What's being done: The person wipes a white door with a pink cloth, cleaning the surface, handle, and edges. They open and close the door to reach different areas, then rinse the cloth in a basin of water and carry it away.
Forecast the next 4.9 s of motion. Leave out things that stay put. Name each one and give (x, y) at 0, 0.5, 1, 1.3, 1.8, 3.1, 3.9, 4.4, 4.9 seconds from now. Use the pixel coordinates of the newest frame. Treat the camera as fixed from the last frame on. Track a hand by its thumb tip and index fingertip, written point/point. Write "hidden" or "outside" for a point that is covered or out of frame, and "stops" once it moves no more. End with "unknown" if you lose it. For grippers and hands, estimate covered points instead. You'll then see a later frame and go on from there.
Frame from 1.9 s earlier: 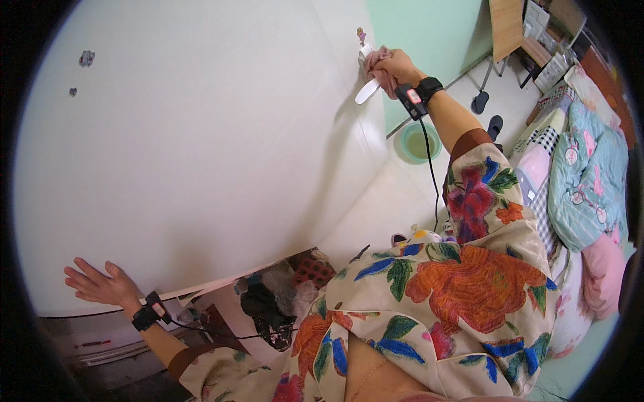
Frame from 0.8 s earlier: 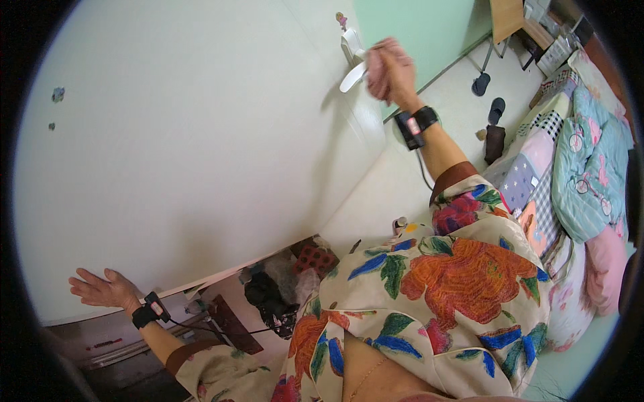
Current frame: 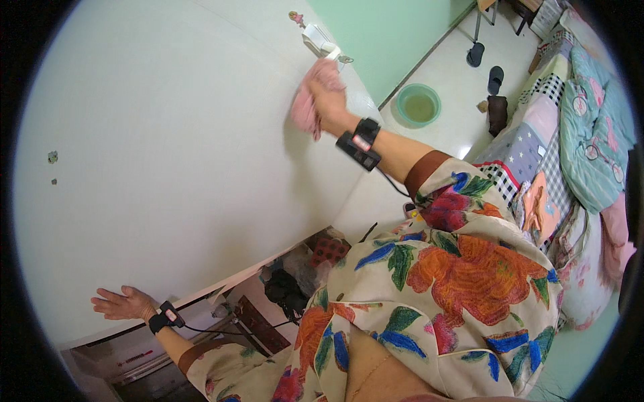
pink cloth: (311, 95) (269, 113) outside (120, 171) hidden hidden (180, 208) (338, 105) (408, 84)
left hand: (120, 285)/(96, 288) (119, 285)/(97, 288) (116, 280)/(92, 281) (115, 274)/(89, 274) (115, 271)/(90, 271) (113, 290)/(101, 295) (114, 305)/(106, 310) (109, 289)/(93, 296) unknown
right hand: (311, 85)/(312, 85) (266, 131)/(276, 102) (235, 8)/outside (143, 173)/(113, 196) unknown

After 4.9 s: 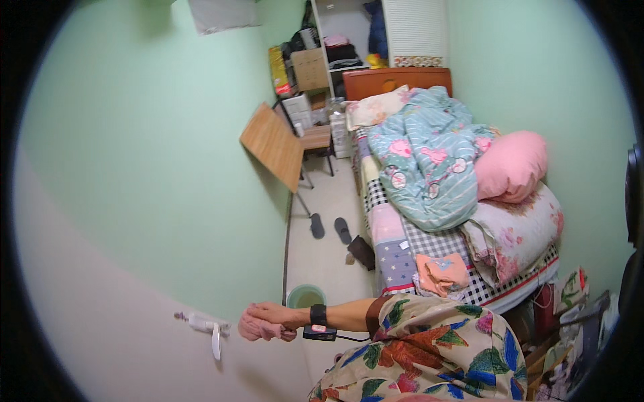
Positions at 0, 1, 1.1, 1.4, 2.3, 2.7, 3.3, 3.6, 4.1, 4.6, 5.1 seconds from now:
pink cloth: (261, 326) (247, 264) (243, 266) (243, 264) (310, 267) (319, 282) (322, 303) (310, 299) (310, 302) (311, 306) (307, 299)
right hand: (247, 311)/(251, 324) (244, 259)/(243, 258) (239, 262)/(240, 258) (239, 261)/(240, 253) (318, 258)/(315, 266) (319, 274)/(315, 271) (328, 294)/(329, 292) (320, 292)/(323, 290) (323, 303)/(325, 298) (319, 303)/(315, 298) (314, 297)/(310, 293)

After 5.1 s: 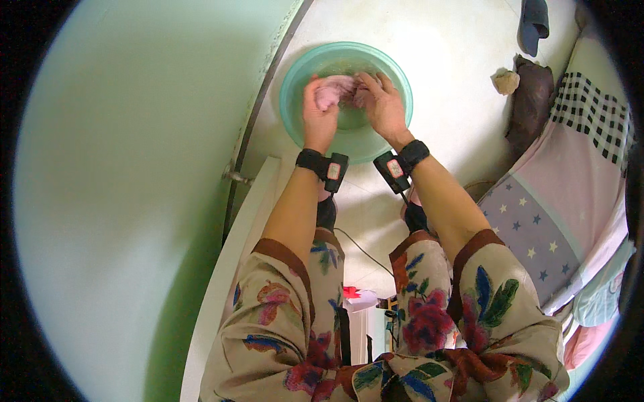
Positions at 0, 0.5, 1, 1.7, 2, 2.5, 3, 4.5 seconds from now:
pink cloth: (341, 91) (340, 109) (353, 105) (364, 101) (399, 186) (419, 396) (314, 362) (250, 371)
green plastic basin: (346, 103) (346, 103) (346, 103) (348, 112) (381, 178) (397, 376) (317, 377) (260, 373)
left hand: (335, 100)/(322, 83) (322, 88)/(338, 83) (335, 93)/(340, 91) (357, 113)/(358, 95) (377, 187)/(391, 172) (406, 394)/(418, 398) (326, 368)/(309, 358) (254, 371)/(250, 372)
right hand: (364, 98)/(360, 80) (340, 114)/(342, 96) (346, 85)/(357, 81) (404, 128)/(401, 119) (450, 224)/(452, 208) (477, 401)/(488, 380) outside/(354, 395) (249, 383)/(250, 377)

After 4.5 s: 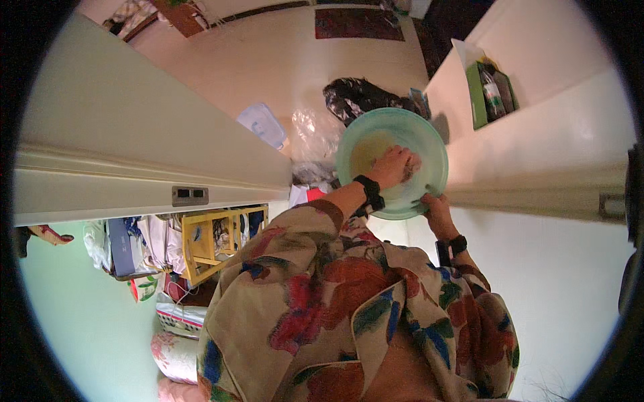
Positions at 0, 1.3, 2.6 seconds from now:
pink cloth: (409, 166) outside outside
green plastic basin: (391, 163) (364, 15) outside
left hand: (404, 174)/(407, 161) outside outside
right hand: (424, 198)/(419, 194) (387, 38)/(390, 34) outside

